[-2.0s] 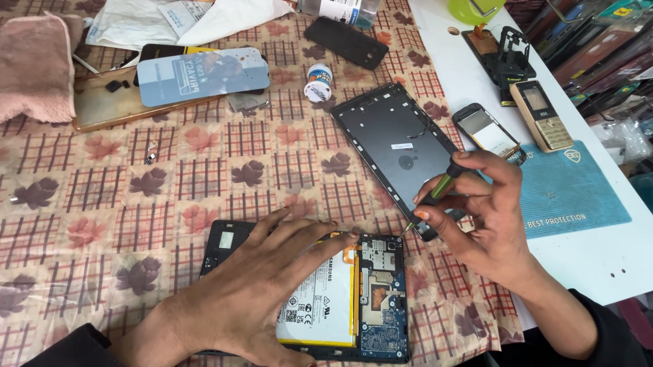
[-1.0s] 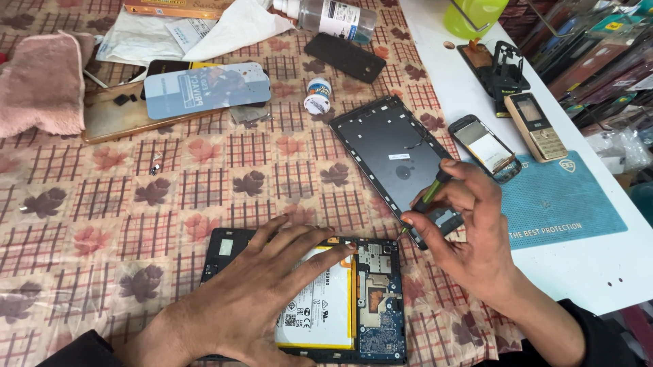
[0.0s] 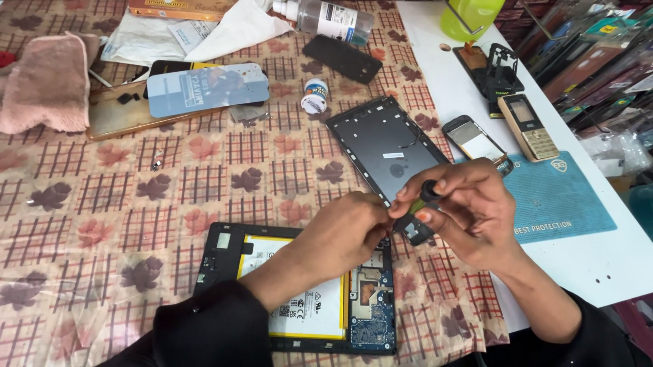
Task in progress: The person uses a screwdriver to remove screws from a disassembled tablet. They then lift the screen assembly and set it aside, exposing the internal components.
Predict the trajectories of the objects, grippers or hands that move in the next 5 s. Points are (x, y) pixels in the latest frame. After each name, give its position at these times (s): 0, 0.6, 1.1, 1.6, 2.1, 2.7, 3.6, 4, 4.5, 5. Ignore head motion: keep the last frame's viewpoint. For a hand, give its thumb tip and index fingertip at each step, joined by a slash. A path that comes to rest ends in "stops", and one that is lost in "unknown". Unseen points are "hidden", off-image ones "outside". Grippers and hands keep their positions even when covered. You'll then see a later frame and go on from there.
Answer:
green and black screwdriver: (416, 206) (428, 208) (429, 217) (453, 197) (475, 172) (462, 190) (397, 214) (404, 215) (406, 216) (385, 222)
opened tablet with exposed white battery: (296, 290) (296, 290) (296, 290) (296, 290) (296, 290) (298, 286) (293, 279) stops
left hand: (382, 234)/(386, 230) (385, 233)/(388, 227) (371, 238)/(385, 226) (379, 232)/(384, 227) (372, 192)/(389, 173) (343, 354)/(377, 228) (347, 330)/(356, 219) (350, 329)/(356, 220) (349, 331)/(355, 219) (353, 331)/(351, 221)
right hand: (420, 215)/(440, 188) (434, 213)/(453, 196) (439, 223)/(462, 206) (472, 190)/(498, 166) (503, 151)/(528, 137) (477, 175)/(502, 159) (397, 207)/(416, 182) (412, 206)/(438, 184) (411, 213)/(438, 192) (392, 240)/(399, 204)

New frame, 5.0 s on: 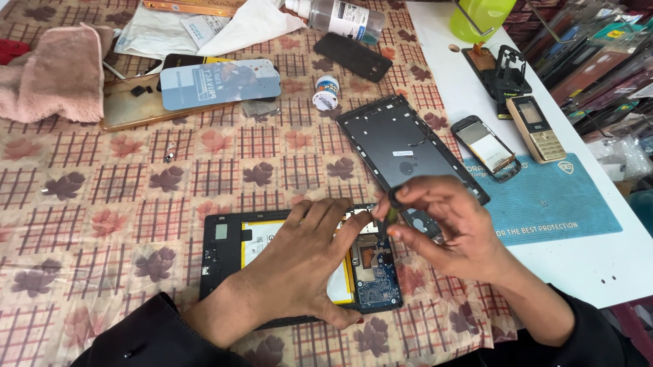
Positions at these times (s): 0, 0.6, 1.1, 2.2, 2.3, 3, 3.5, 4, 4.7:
green and black screwdriver: (391, 216) (399, 215) (411, 212) (410, 217) (409, 217) (411, 217) (409, 217) stops
left hand: (356, 323)/(357, 216) (351, 322)/(344, 241) (353, 322)/(343, 236) (354, 325)/(343, 235) (354, 325)/(341, 234) (355, 324)/(343, 235) (372, 341)/(368, 276) (373, 344)/(361, 280) (253, 277)/(236, 227)
right hand: (397, 234)/(405, 198) (404, 232)/(414, 197) (410, 227)/(431, 190) (411, 232)/(431, 199) (413, 226)/(428, 197) (412, 228)/(431, 195) (402, 231)/(424, 198) (414, 224)/(426, 197) (410, 224)/(423, 194)

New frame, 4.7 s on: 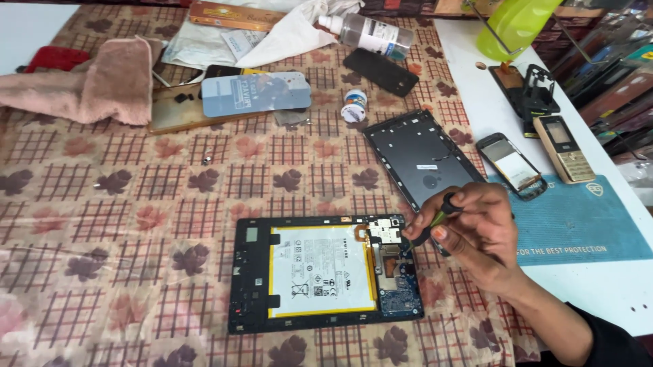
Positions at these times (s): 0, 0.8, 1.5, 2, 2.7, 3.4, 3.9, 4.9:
green and black screwdriver: (434, 222) (439, 223) (438, 219) (440, 226) (434, 219) (434, 225) (439, 224) (453, 216)
black tablet screen: hidden (58, 279) (79, 272) (64, 275) (62, 271) (59, 269) (75, 266) (75, 266)
left hand: (287, 272)/(271, 224) (89, 182)/(25, 181) (161, 210)/(109, 167) (153, 203)/(106, 155) (200, 189)/(196, 152) (156, 200)/(138, 171) (248, 215)/(245, 182) (398, 256)/(408, 235)
right hand: (437, 232)/(452, 202) (444, 230)/(462, 202) (443, 227)/(462, 197) (441, 238)/(460, 208) (432, 237)/(459, 197) (434, 243)/(454, 204) (437, 243)/(463, 203) (466, 219)/(492, 194)

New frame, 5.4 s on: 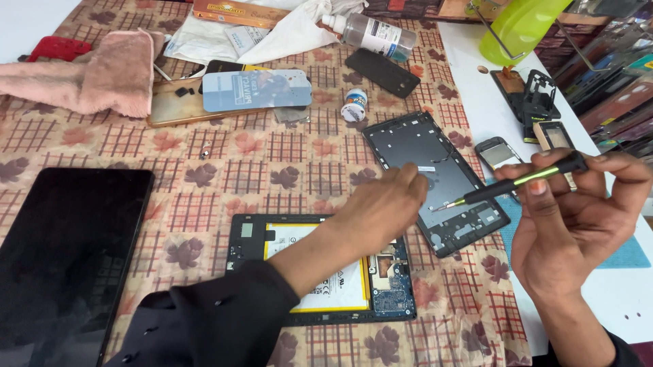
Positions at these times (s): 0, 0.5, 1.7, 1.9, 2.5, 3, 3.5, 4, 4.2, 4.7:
green and black screwdriver: (515, 183) (442, 236) (437, 239) (435, 249) (435, 243) (431, 246) (434, 246) (440, 245) (438, 243) (484, 217)
left hand: (405, 208)/(408, 190) (388, 215)/(397, 194) (380, 268)/(381, 230) (381, 284)/(380, 232) (393, 297)/(395, 248) (391, 313)/(392, 254) (394, 294)/(397, 254) (389, 273)/(396, 267) (397, 272)/(399, 263) (401, 249)/(416, 232)
right hand: (533, 185)/(580, 173) (456, 229)/(489, 207) (445, 243)/(473, 216) (441, 253)/(465, 226) (447, 250)/(467, 220) (440, 256)/(463, 221) (443, 253)/(467, 221) (448, 252)/(471, 223) (455, 243)/(473, 223) (501, 217)/(535, 199)

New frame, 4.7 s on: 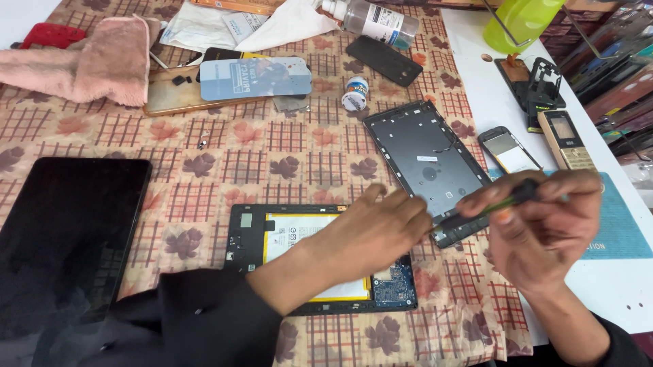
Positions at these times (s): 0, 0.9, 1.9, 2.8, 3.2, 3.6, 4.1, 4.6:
green and black screwdriver: (487, 208) (437, 267) (443, 283) (447, 280) (447, 286) (449, 293) (446, 287) (488, 262)
left hand: (401, 241)/(417, 223) (395, 248)/(404, 199) (387, 295)/(406, 227) (392, 299)/(414, 277) (395, 299)/(400, 293) (394, 299)/(403, 296) (397, 305)/(404, 296) (404, 306)/(420, 283)
right hand: (504, 208)/(540, 189) (451, 270)/(469, 245) (456, 293)/(477, 272) (452, 296)/(468, 270) (459, 317)/(473, 281) (458, 307)/(478, 288) (458, 302)/(486, 277) (507, 264)/(548, 229)

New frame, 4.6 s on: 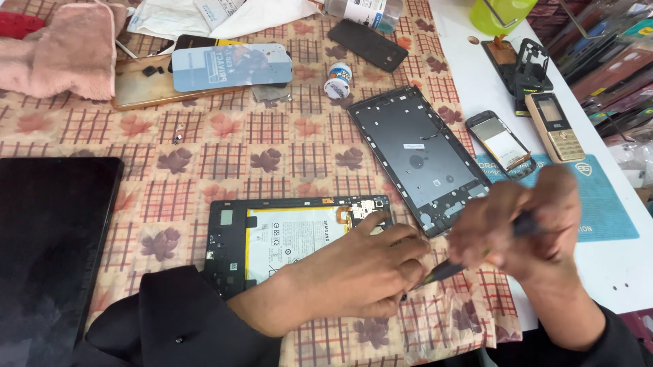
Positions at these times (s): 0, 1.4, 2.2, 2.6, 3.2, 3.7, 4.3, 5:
green and black screwdriver: (474, 254) (501, 195) (448, 197) (407, 218) (396, 251) (396, 253) (391, 255) (400, 265)
left hand: (392, 300)/(407, 275) (386, 196)/(406, 178) (363, 193)/(377, 182) (346, 216)/(348, 202) (349, 216)/(347, 202) (350, 216)/(345, 202) (350, 215)/(346, 203) (362, 271)/(362, 263)
right hand: (494, 256)/(536, 219) (512, 202)/(568, 166) (449, 204)/(495, 183) (412, 226)/(446, 192) (401, 266)/(425, 229) (400, 269)/(429, 233) (387, 278)/(415, 238) (404, 279)/(422, 251)

